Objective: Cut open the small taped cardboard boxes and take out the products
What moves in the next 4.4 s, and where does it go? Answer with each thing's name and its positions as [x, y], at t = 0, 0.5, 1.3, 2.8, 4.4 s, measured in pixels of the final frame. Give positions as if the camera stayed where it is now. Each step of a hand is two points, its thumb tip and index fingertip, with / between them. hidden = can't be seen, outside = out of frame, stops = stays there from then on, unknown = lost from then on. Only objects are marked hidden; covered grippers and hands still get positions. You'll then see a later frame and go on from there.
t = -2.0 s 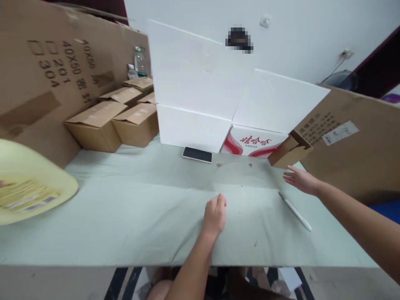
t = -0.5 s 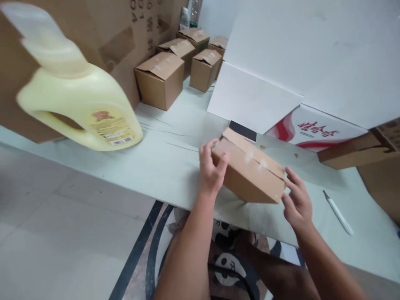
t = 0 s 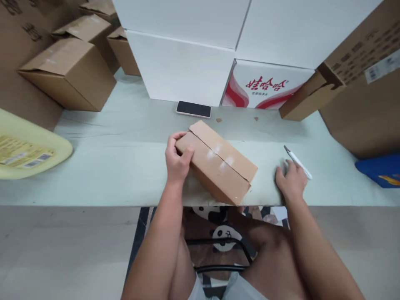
small taped cardboard box: [216, 163] [224, 160] [236, 168] [243, 173] [301, 219]
white utility knife: [299, 163] [288, 158] [285, 180] [340, 181] [263, 150]
left hand: [192, 145]/[186, 135] [194, 141]/[183, 135] [208, 155]/[196, 143] [214, 157]/[198, 145] [204, 166]/[211, 164]
right hand: [281, 167]/[289, 160] [291, 166]/[288, 163] [296, 209]/[272, 178] [332, 186]/[316, 175] [303, 195]/[264, 191]

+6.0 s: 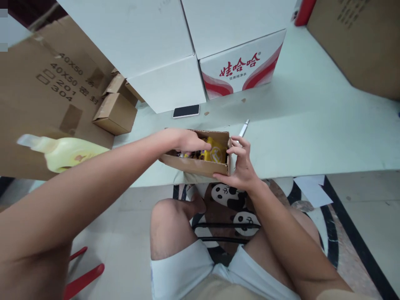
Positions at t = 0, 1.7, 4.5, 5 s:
small taped cardboard box: [199, 154] [260, 107] [248, 111] [248, 111]
yellow coconut water carton: hidden hidden [343, 110] [311, 82]
right hand: [213, 175]/[226, 153] [246, 142]/[272, 119] [364, 121]/[349, 118] unknown

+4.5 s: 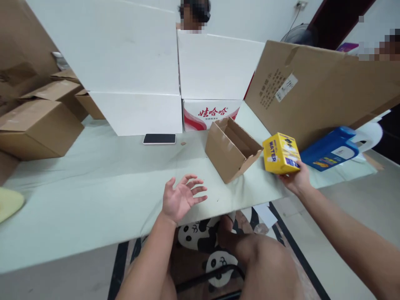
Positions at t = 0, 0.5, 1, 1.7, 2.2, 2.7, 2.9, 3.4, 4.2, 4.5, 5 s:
small taped cardboard box: [231, 150] [231, 150] [231, 150] [237, 153] [262, 151] [291, 150] [294, 137] [268, 126] [235, 121] stops
small taped cardboard box: [91, 104] [91, 104] [91, 104] [91, 104] [91, 104] [91, 104] [91, 104] [91, 104] [91, 104] [91, 104] [65, 128]
yellow coconut water carton: [281, 154] [261, 135] [245, 119] [245, 119] [245, 119] [245, 119] [245, 119] [245, 119] hidden hidden hidden
left hand: [176, 176]/[194, 178] [180, 164]/[195, 172] [178, 169]/[171, 181] [168, 180]/[160, 192] [172, 173]/[166, 185] [171, 173]/[167, 184] [171, 173]/[167, 184] [167, 169]/[163, 185] [144, 176]/[146, 191] [105, 191]/[113, 206] [79, 195]/[94, 209]

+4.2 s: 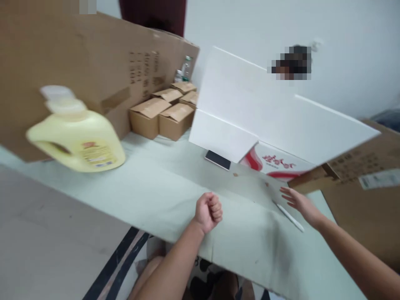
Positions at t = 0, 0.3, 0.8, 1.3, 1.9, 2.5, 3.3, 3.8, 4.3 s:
small taped cardboard box: [176, 120] [176, 120] [174, 123] [184, 165] [242, 216] [250, 222] [258, 236] [259, 235] [261, 238]
white utility knife: [290, 217] [290, 217] [290, 217] [290, 217] [288, 211] [378, 285] [305, 270] [300, 267] [298, 251]
left hand: [214, 194]/[207, 206] [186, 191]/[182, 204] [168, 182]/[168, 197] [152, 181]/[151, 192] [222, 196]/[220, 183] [227, 208]/[233, 204] [236, 224]/[238, 205] [236, 224]/[236, 202] [240, 223]/[232, 197]
right hand: [288, 187]/[277, 187] [202, 157]/[200, 152] [163, 130]/[170, 121] [201, 182]/[200, 166] [287, 221]/[292, 213] [376, 280]/[367, 243] [286, 256]/[278, 253] [284, 253]/[273, 250] unknown

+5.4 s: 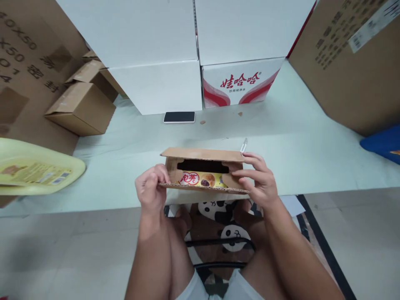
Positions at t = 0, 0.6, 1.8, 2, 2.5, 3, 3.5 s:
small taped cardboard box: [205, 170] [204, 179] [234, 146] [256, 142] [310, 133] stops
yellow cream puff snack box: [203, 179] [203, 179] [121, 118] [161, 146] [181, 146] [212, 151] [202, 80]
left hand: [158, 173]/[164, 185] [162, 176]/[156, 178] [103, 135]/[88, 129] [147, 153]/[143, 153] [173, 158]/[162, 160] [190, 165]/[183, 152] [190, 99]/[184, 99]
right hand: [239, 177]/[232, 178] [248, 185]/[238, 179] [241, 170]/[262, 155] unknown

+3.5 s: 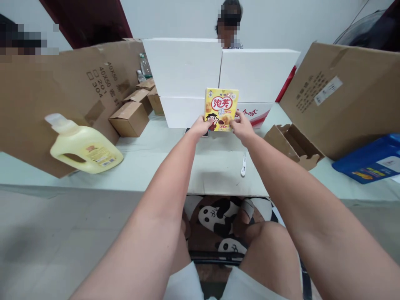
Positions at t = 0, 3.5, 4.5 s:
small taped cardboard box: [292, 146] [282, 114] [227, 125]
white utility knife: [244, 164] [244, 164] [212, 150]
left hand: [214, 119]/[210, 119] [206, 142]/[204, 151] [152, 149]/[161, 157]
right hand: [226, 122]/[230, 114] [300, 116]/[293, 117] [208, 156]/[213, 152]

